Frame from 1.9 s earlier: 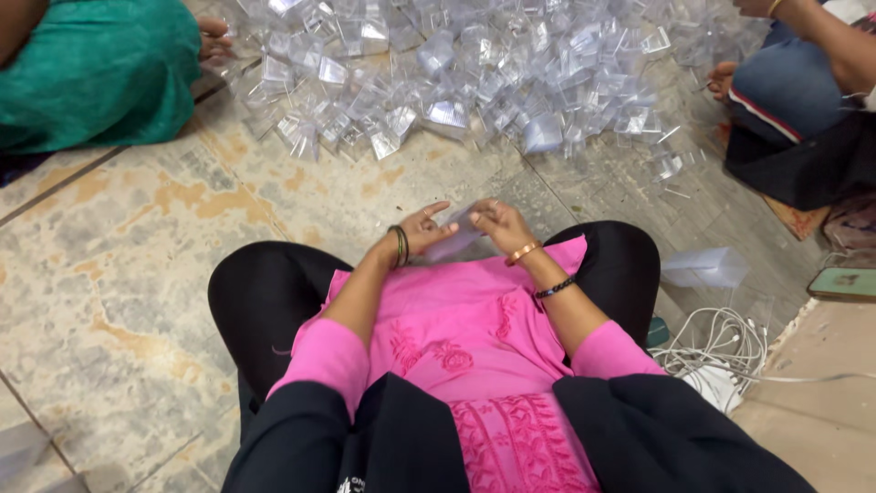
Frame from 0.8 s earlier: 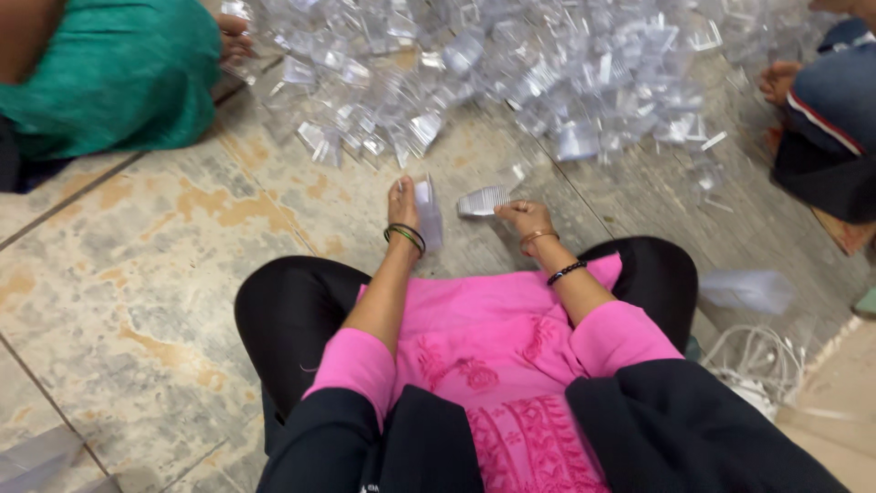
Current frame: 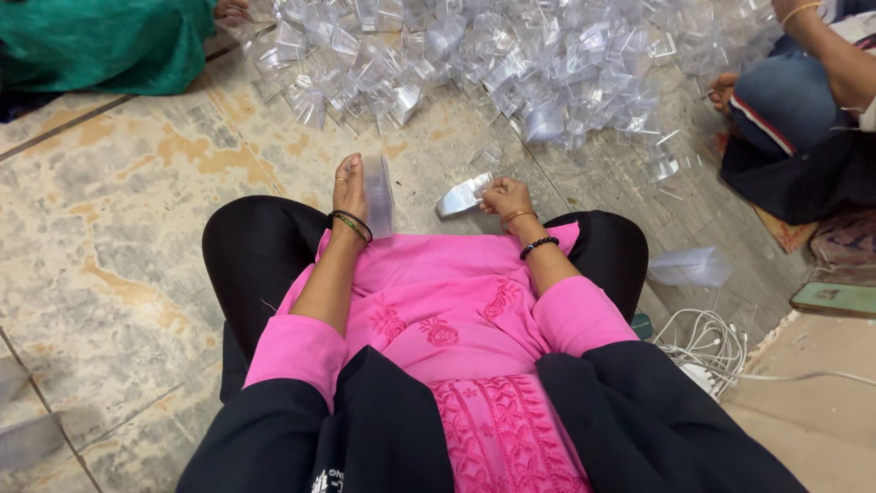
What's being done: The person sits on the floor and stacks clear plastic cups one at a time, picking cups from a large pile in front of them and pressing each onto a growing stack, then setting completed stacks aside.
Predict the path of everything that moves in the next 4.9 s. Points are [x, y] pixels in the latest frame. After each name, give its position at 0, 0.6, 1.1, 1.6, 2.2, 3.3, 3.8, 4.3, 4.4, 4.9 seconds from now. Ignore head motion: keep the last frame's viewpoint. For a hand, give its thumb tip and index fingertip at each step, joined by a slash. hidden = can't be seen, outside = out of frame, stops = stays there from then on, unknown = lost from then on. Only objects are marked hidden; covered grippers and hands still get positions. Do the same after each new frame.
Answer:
stack of clear plastic cups: [378, 196] [445, 204] [441, 211] [440, 180] [420, 193] [90, 409] stops
stack of clear plastic cups: [463, 196] [458, 204] [454, 213] stops
short stack of clear plastic cups: hidden hidden hidden hidden hidden hidden [430, 224] [429, 213] [429, 215] [392, 197]
left hand: [353, 150]/[359, 147] [452, 216]/[447, 175] [425, 177]/[435, 152] [390, 159]/[391, 128] [358, 149]/[403, 147] [279, 214]/[270, 200] [424, 219]/[436, 210] [439, 223]/[434, 195] [441, 226]/[434, 198] [399, 175]/[393, 168]
right hand: [476, 185]/[479, 181] [513, 198]/[517, 184] [477, 185]/[487, 149] [432, 231]/[455, 183] [417, 270]/[444, 213] [516, 162]/[536, 126] [430, 248]/[444, 193] [443, 224]/[439, 220] [445, 226]/[441, 224] [454, 226]/[447, 216]

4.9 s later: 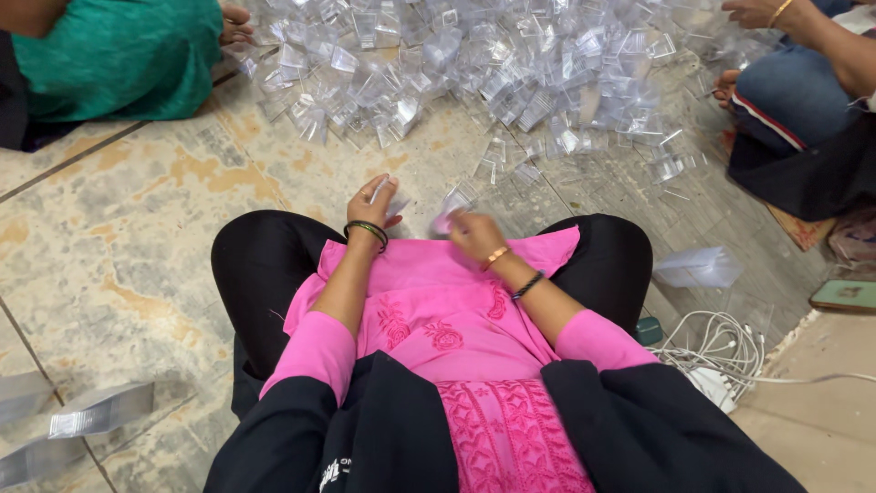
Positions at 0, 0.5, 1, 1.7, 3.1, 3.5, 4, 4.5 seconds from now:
short stack of clear plastic cups: [391, 200] [420, 212] [411, 214] [392, 199] [405, 212] [407, 205] [409, 195] [412, 184]
left hand: [397, 179]/[392, 172] [428, 213]/[423, 189] [427, 207]/[413, 179] [408, 187]/[394, 175] [381, 172]/[414, 185] [419, 217]/[407, 180] [426, 248]/[430, 204] [433, 211]/[418, 153]
right hand: [453, 227]/[446, 217] [440, 210]/[437, 196] [451, 212]/[451, 203] [460, 193]/[483, 176] [438, 229]/[436, 212] [462, 220]/[452, 209] [493, 157]/[484, 127] [425, 174]/[428, 171]

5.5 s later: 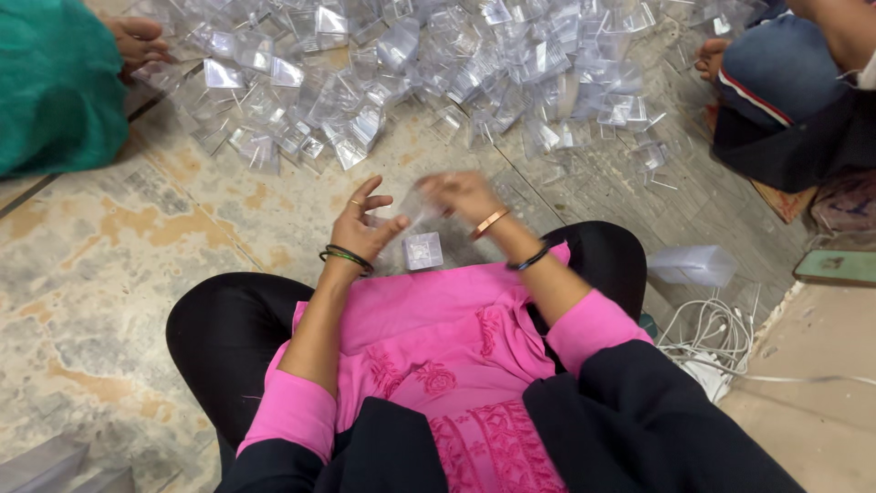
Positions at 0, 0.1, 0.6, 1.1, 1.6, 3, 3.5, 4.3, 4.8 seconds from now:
short stack of clear plastic cups: [387, 223] [393, 224] [385, 224] [386, 247] [412, 262] [432, 260] [437, 249] [450, 254] [473, 268]
clear plastic cup: hidden hidden hidden hidden hidden hidden [567, 270] [685, 268] [727, 272]
left hand: [403, 222]/[378, 184] [416, 237]/[397, 194] [348, 185]/[383, 190] [368, 198]/[384, 203] [408, 254]/[407, 233] [423, 256]/[417, 248] [452, 240]/[448, 232] [472, 265]/[461, 230] [495, 290]/[480, 243]
right hand: [434, 189]/[425, 186] [401, 214]/[394, 210] [501, 156]/[504, 163] [395, 260]/[391, 236] [439, 273]/[425, 260] [467, 261]/[455, 251] [563, 246]/[554, 231] [680, 254]/[687, 271] [491, 216]/[494, 224]

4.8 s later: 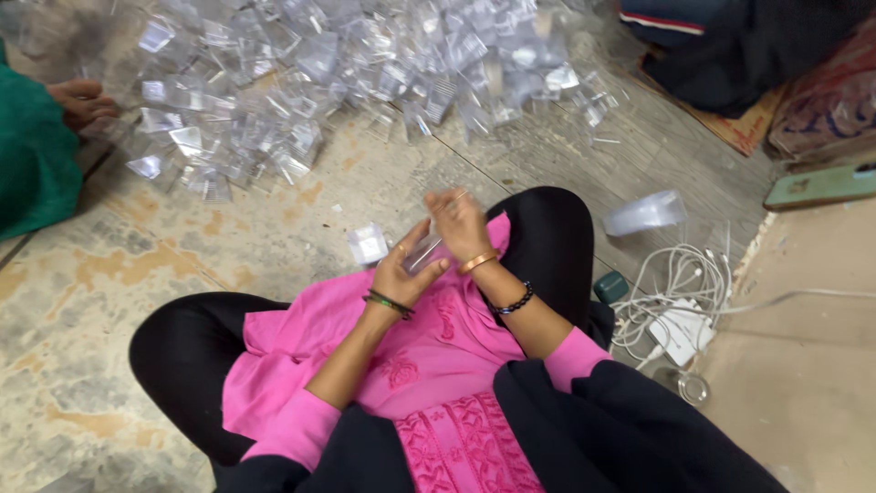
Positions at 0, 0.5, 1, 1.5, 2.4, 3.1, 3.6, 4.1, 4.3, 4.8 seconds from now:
stack of clear plastic cups: [367, 245] [367, 245] [367, 245] [367, 245] [367, 245] [365, 212] [362, 206] [360, 211] [358, 210] [366, 259]
short stack of clear plastic cups: [423, 251] [370, 241] [384, 238] [369, 237] [380, 216] hidden hidden hidden hidden hidden
left hand: [447, 268]/[425, 225] [333, 218]/[370, 211] [364, 220]/[384, 213] [327, 222]/[375, 210] [356, 264]/[333, 219] [316, 204]/[359, 211] [343, 228]/[346, 203] [341, 223]/[356, 210] [362, 234]/[343, 195] [371, 242]/[365, 227]
right hand: [429, 197]/[437, 205] [496, 130]/[497, 125] [396, 222]/[401, 210] [394, 252]/[393, 222] [388, 240]/[384, 234] [416, 197]/[419, 186] [410, 214]/[408, 193] [408, 211]/[405, 187] [405, 215]/[402, 179] [402, 226]/[404, 226]

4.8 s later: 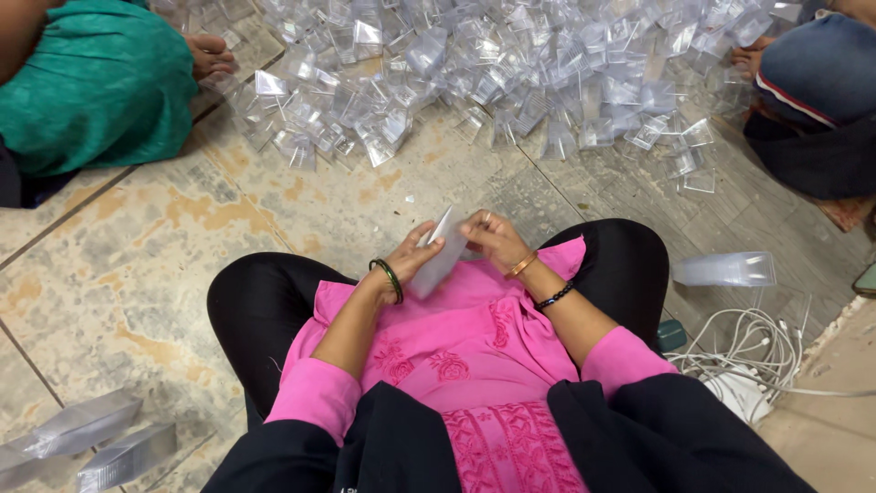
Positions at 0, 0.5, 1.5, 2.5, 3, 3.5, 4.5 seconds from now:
stack of clear plastic cups: [437, 256] [422, 262] [112, 414] stops
bunch of loose clear plastic cups: hidden hidden [355, 78] [355, 78] [424, 13] [499, 139] [386, 157]
left hand: [439, 240]/[432, 224] [449, 243]/[437, 200] [200, 277]/[179, 266] outside outside [465, 110]/[490, 79] [308, 58]/[256, 44]
right hand: [470, 230]/[472, 230] [445, 230]/[446, 232] [444, 283]/[444, 262] [434, 252]/[432, 234] [441, 258]/[436, 244] [432, 275]/[446, 253] [430, 243]/[442, 213]

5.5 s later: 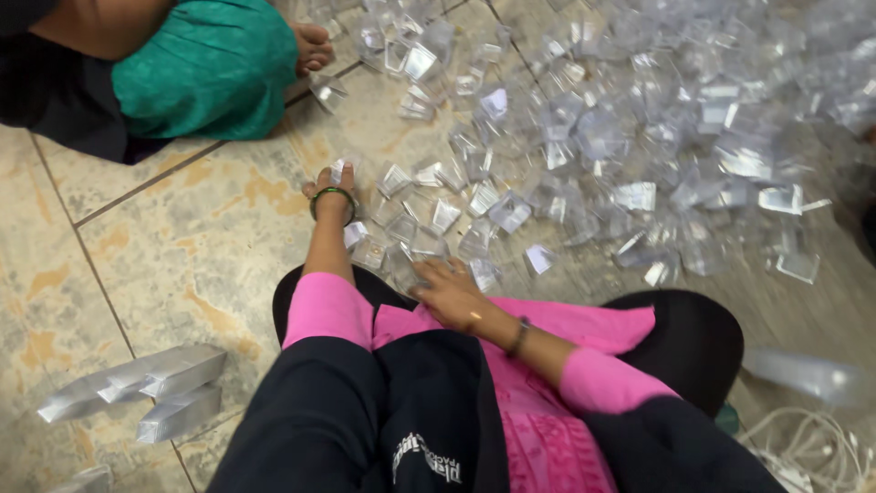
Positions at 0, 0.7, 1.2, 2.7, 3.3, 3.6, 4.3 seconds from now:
bunch of loose clear plastic cups: [424, 212] [451, 212] stops
left hand: [354, 150]/[324, 158] [444, 205]/[413, 208] [497, 364]/[505, 324] [504, 288]/[508, 255] [497, 272]/[495, 251] [456, 234]/[450, 216] [469, 241]/[484, 234]
right hand: [433, 304]/[423, 290] [500, 296]/[500, 286] [544, 277]/[554, 266] [521, 268]/[504, 283] [515, 273]/[519, 262] [498, 255]/[502, 243] [501, 248]/[503, 250]

